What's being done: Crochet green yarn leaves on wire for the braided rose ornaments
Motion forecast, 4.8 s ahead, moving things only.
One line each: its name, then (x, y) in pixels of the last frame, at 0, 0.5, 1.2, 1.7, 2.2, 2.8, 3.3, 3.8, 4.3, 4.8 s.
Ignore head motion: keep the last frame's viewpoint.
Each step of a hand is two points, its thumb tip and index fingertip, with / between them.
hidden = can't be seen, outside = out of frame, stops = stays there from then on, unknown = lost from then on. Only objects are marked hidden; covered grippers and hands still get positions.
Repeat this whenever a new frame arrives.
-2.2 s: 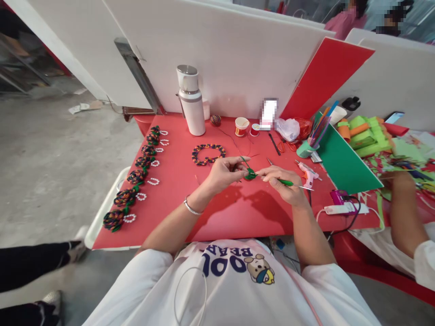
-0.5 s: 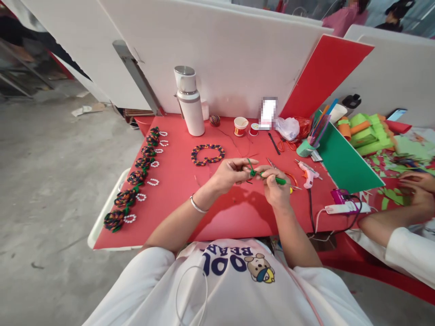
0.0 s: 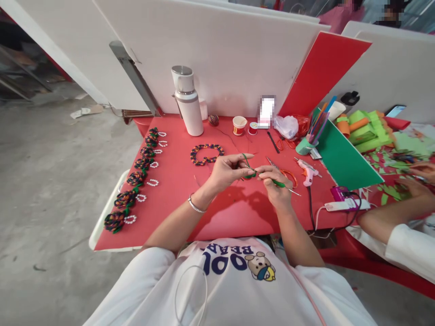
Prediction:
green-handled crochet hook: (277, 183) (267, 188) (281, 186) (275, 182) (275, 184) (284, 179) (264, 188) (282, 178) (283, 173) (283, 171)
left hand: (257, 172)/(254, 157) (258, 170)/(256, 153) (248, 175)/(251, 158) (255, 174)/(256, 155) (249, 175)/(252, 157) (246, 181)/(252, 171) (259, 175)/(254, 155) (252, 177)/(251, 160) (246, 175)/(249, 159) (246, 173)/(249, 158)
right hand: (264, 179)/(258, 178) (257, 181)/(256, 175) (264, 187)/(260, 182) (271, 177)/(263, 173) (260, 183)/(257, 177) (269, 185)/(263, 182) (255, 181)/(252, 176) (272, 179)/(264, 177) (275, 174)/(264, 175) (278, 171)/(268, 176)

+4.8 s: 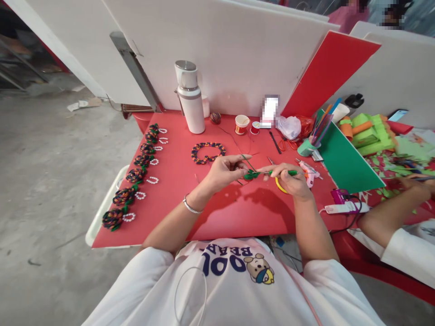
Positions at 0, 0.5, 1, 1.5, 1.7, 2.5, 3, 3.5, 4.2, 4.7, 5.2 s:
green-handled crochet hook: (287, 172) (289, 172) (289, 174) (285, 179) (266, 189) (288, 183) (282, 181) (280, 186) (268, 193) (276, 187) (283, 184)
left hand: (249, 173)/(252, 158) (254, 176)/(255, 158) (251, 174)/(254, 157) (251, 172)/(252, 155) (255, 168)/(252, 152) (247, 175)/(252, 160) (254, 177)/(256, 155) (258, 176)/(256, 155) (259, 171)/(252, 149) (257, 174)/(254, 154) (252, 173)/(253, 157)
right hand: (282, 172)/(272, 177) (285, 170)/(275, 176) (282, 173)/(272, 179) (273, 177)/(265, 181) (255, 185)/(250, 179) (280, 183)/(269, 182) (275, 178)/(263, 177) (270, 184)/(266, 173) (257, 183)/(255, 175) (262, 187)/(259, 179) (264, 185)/(262, 177)

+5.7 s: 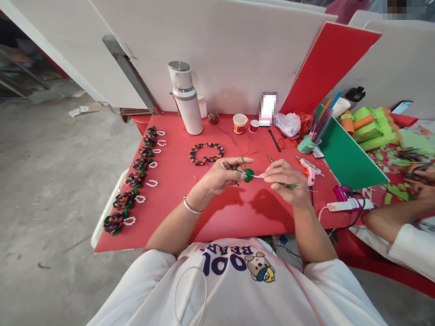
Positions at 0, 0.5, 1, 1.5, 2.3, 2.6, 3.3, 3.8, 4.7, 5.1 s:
green-handled crochet hook: (285, 185) (272, 187) (268, 193) (280, 189) (284, 182) (276, 189) (279, 180) (281, 178) (286, 180) (270, 194)
left hand: (248, 178)/(254, 162) (256, 178)/(259, 160) (263, 173)/(258, 155) (252, 177)/(255, 159) (256, 182)/(263, 163) (261, 177)/(257, 154) (254, 180)/(256, 162) (252, 179)/(255, 162) (252, 175)/(253, 164) (254, 172)/(252, 157)
right hand: (269, 187)/(264, 181) (258, 183)/(253, 177) (258, 183)/(256, 175) (265, 190)/(261, 182) (277, 185)/(267, 181) (263, 184)/(258, 178) (270, 179)/(263, 176) (274, 178)/(265, 176) (271, 177)/(263, 182) (258, 188)/(252, 185)

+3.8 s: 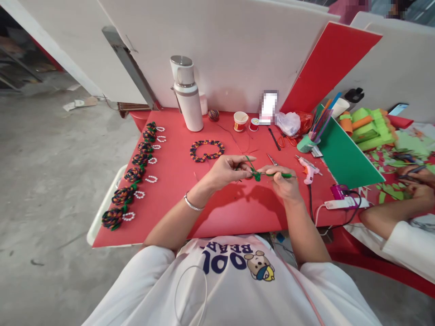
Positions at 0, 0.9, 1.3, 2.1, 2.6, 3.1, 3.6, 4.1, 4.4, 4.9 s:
green-handled crochet hook: (282, 175) (287, 177) (271, 191) (289, 182) (282, 179) (283, 183) (269, 188) (276, 189) (281, 188) (283, 189)
left hand: (253, 175)/(256, 159) (253, 172)/(254, 161) (255, 169)/(253, 155) (249, 173)/(253, 160) (253, 168)/(257, 155) (264, 173)/(258, 152) (265, 174)/(261, 154) (259, 178)/(260, 159) (257, 177)/(258, 159) (255, 177)/(256, 159)
right hand: (275, 174)/(266, 173) (272, 174)/(264, 179) (259, 184)/(253, 181) (277, 181)/(266, 182) (273, 176)/(264, 177) (274, 179)/(267, 179) (259, 184)/(259, 178) (262, 189)/(261, 180) (263, 188)/(262, 181) (265, 190)/(265, 182)

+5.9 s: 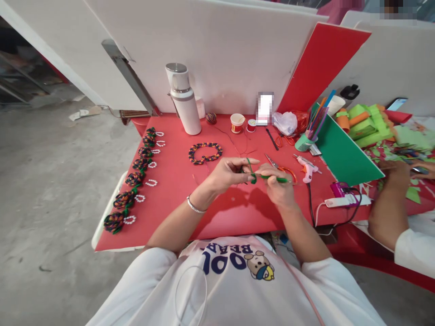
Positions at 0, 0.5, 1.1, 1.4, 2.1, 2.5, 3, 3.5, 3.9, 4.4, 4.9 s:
green-handled crochet hook: (278, 179) (279, 182) (277, 181) (279, 180) (284, 179) (276, 183) (263, 190) (263, 187) (261, 186) (264, 183) (262, 191)
green crocheted yarn leaves on wire: (253, 177) (255, 176) (252, 176) (248, 176) (248, 174) (246, 173) (245, 172) (245, 172) stops
left hand: (256, 179)/(259, 164) (254, 175)/(256, 163) (252, 173)/(253, 161) (249, 172)/(251, 162) (247, 170)/(251, 160) (249, 169)/(249, 158) (248, 166)/(245, 157) (250, 166)/(247, 158) (252, 165)/(248, 158) (248, 167)/(251, 168) (251, 171)/(253, 159)
right hand: (271, 179)/(261, 175) (267, 178)/(261, 174) (265, 178)/(260, 173) (269, 177)/(261, 176) (271, 175)/(263, 174) (263, 181)/(257, 174) (253, 186)/(247, 178) (254, 183)/(248, 176) (251, 181)/(247, 172) (254, 176)/(250, 171) (251, 185)/(249, 178)

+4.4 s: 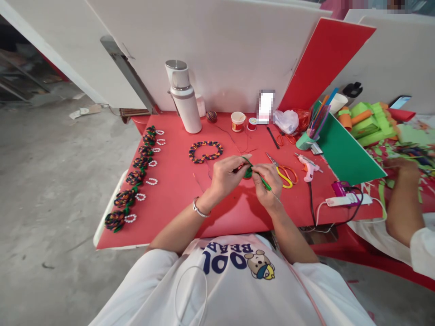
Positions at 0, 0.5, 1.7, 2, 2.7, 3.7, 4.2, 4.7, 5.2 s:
green-handled crochet hook: (264, 182) (263, 190) (276, 178) (273, 185) (273, 187) (269, 182) (272, 181) (276, 181) (278, 180)
left hand: (248, 165)/(251, 167) (252, 169)/(254, 158) (254, 167)/(254, 152) (251, 156)/(254, 150) (258, 172)/(257, 153) (256, 166)/(249, 146) (250, 167)/(248, 150) (250, 167)/(251, 151) (257, 168)/(253, 148)
right hand: (254, 175)/(250, 170) (252, 184)/(250, 177) (264, 177)/(258, 170) (256, 182)/(252, 173) (259, 184)/(254, 175) (255, 177)/(251, 170) (258, 180)/(253, 172) (264, 181)/(257, 174) (266, 181)/(261, 173)

